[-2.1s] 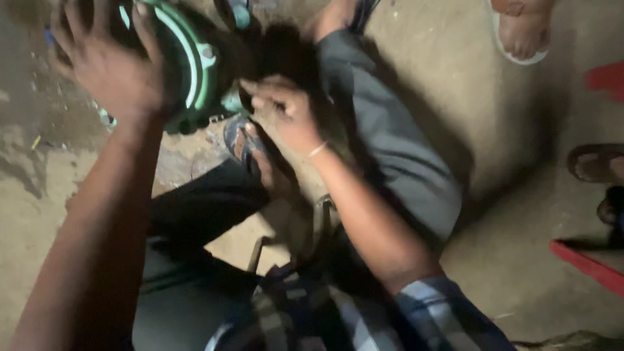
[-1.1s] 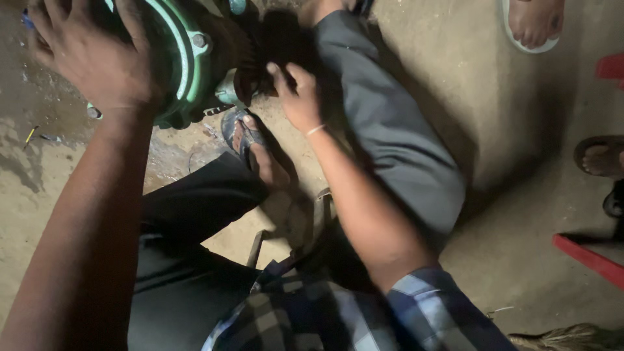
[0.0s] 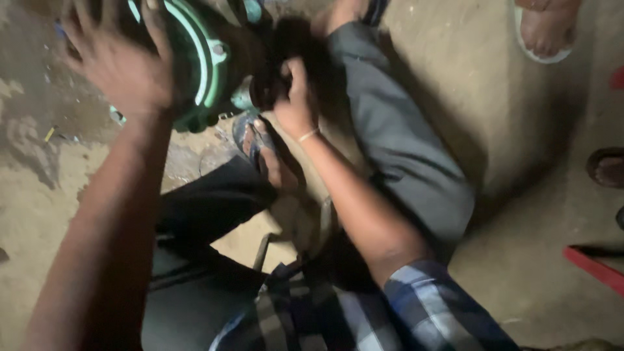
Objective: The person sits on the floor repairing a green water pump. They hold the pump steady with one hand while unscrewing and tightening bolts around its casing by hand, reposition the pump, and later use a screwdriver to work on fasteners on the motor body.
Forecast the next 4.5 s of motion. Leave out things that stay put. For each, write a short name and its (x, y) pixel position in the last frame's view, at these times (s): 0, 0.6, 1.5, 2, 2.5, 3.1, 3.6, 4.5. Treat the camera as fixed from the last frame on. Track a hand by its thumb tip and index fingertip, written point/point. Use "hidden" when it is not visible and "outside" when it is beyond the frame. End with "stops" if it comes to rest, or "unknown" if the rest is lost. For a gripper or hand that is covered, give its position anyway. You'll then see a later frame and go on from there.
small thin metal tool: hidden (277, 103) (284, 103) (288, 103) (278, 97) (274, 97) (270, 98) (265, 114)
left hand: (154, 10)/outside (148, 6)/outside outside (147, 5)/outside (149, 6)/outside (148, 15)/(112, 2) (150, 7)/outside (152, 11)/outside
right hand: (277, 84)/(280, 71) (284, 124)/(282, 103) (264, 106)/(262, 99) (292, 94)/(293, 87) (283, 93)/(287, 74) (268, 110)/(269, 107) (269, 103)/(269, 91) (271, 109)/(265, 118)

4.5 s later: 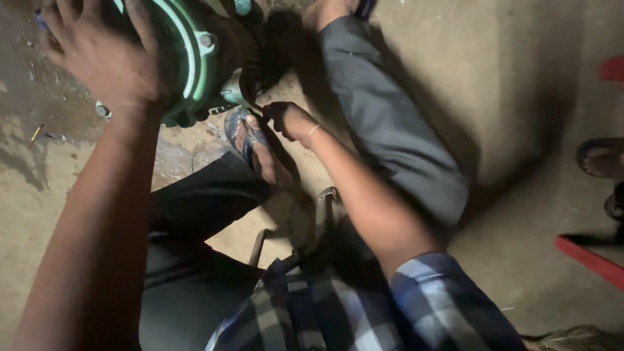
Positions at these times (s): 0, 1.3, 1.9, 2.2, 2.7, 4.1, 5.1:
right hand: (263, 103)/(258, 113) (260, 91)/(271, 90) (262, 93)/(279, 89) (259, 90)/(271, 87) (250, 81)/(265, 88) (243, 81)/(259, 83) (243, 11)/(256, 18)

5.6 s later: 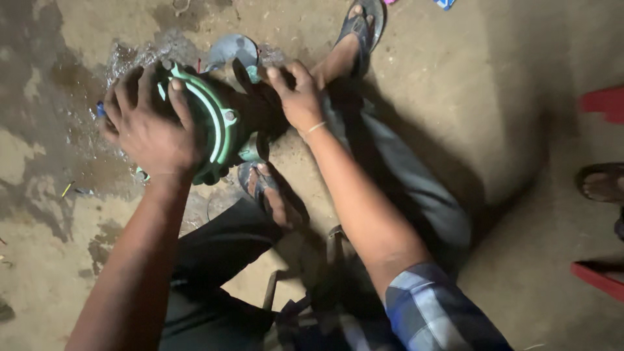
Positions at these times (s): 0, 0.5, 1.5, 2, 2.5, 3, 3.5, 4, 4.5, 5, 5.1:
small thin metal tool: hidden (248, 90) (246, 85) (244, 82) (244, 84) (243, 79) (245, 79) (250, 78) hidden hidden hidden
left hand: (178, 85)/(158, 67) (179, 68)/(152, 37) (187, 71)/(163, 46) (187, 71)/(162, 46) (188, 70)/(163, 46) (190, 74)/(161, 46) (189, 70)/(158, 42) (193, 73)/(165, 47) (195, 73)/(168, 47) stops
right hand: (267, 73)/(274, 78) (259, 108)/(257, 88) (251, 91)/(252, 80) (249, 91)/(248, 78) (250, 88)/(248, 77) (248, 89)/(246, 75) (249, 88)/(247, 73) (251, 82)/(251, 71) (257, 77)/(256, 58) (269, 72)/(262, 63) (273, 65)/(275, 70)

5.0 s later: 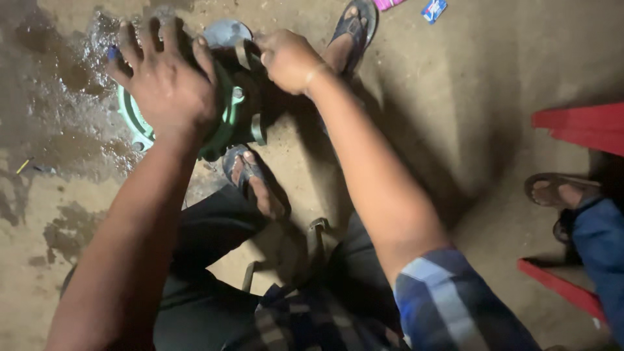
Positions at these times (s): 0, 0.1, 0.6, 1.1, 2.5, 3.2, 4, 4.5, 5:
left hand: (197, 48)/(169, 17) (198, 49)/(172, 20) (193, 47)/(161, 5) (189, 47)/(156, 23) (193, 47)/(163, 20) (190, 47)/(157, 20) (189, 46)/(156, 18) (186, 45)/(153, 15) (190, 46)/(155, 13)
right hand: (266, 59)/(258, 50) (269, 54)/(270, 59) (263, 103)/(264, 125) (261, 120)/(263, 138) (253, 79)/(253, 75) (255, 74)/(254, 65) (243, 56)/(237, 41) (282, 90)/(278, 85) (285, 116)/(281, 111)

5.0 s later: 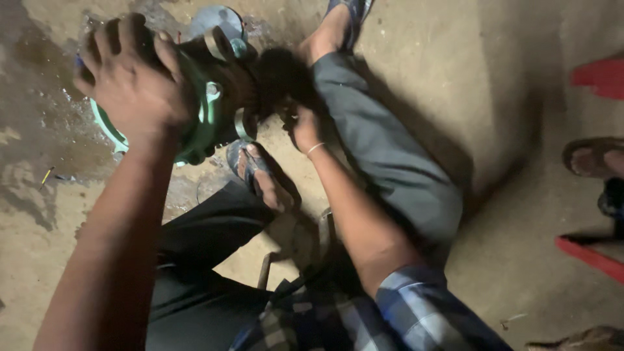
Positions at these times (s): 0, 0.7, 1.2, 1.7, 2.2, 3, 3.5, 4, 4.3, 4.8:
small thin metal tool: hidden (270, 136) (241, 64) hidden hidden (246, 60) (254, 65) (257, 63) (239, 47) hidden
left hand: (165, 43)/(124, 11) (166, 42)/(136, 19) (165, 40)/(128, 14) (166, 44)/(130, 7) (170, 49)/(138, 19) (166, 43)/(129, 17) (160, 48)/(130, 20) (161, 46)/(127, 15) (158, 46)/(125, 20) (158, 47)/(128, 25)
right hand: (285, 104)/(282, 99) (269, 124)/(269, 123) (249, 80)/(243, 65) (248, 73)/(246, 63) (249, 70)/(248, 62) (252, 70)/(251, 61) (252, 73)/(251, 63) (251, 65)/(249, 56) (244, 61)/(245, 53) (225, 44)/(220, 33)

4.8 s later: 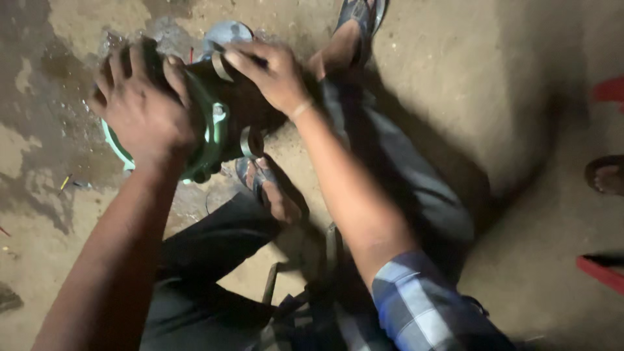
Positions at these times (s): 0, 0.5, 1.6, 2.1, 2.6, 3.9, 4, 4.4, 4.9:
small thin metal tool: hidden hidden hidden hidden hidden (266, 76) (259, 74) (257, 75) (253, 67)
left hand: (169, 65)/(142, 44) (169, 67)/(140, 42) (176, 63)/(149, 41) (174, 65)/(148, 42) (184, 64)/(154, 34) (184, 61)/(154, 33) (180, 60)/(148, 25) (185, 65)/(152, 32) (178, 66)/(147, 28)
right hand: (235, 61)/(231, 49) (272, 82)/(273, 72) (251, 76)/(260, 75) (253, 80)/(259, 81) (279, 91)/(277, 75) (272, 73)/(273, 70) (270, 77)/(271, 72) (268, 77)/(269, 71) (266, 71)/(266, 66)

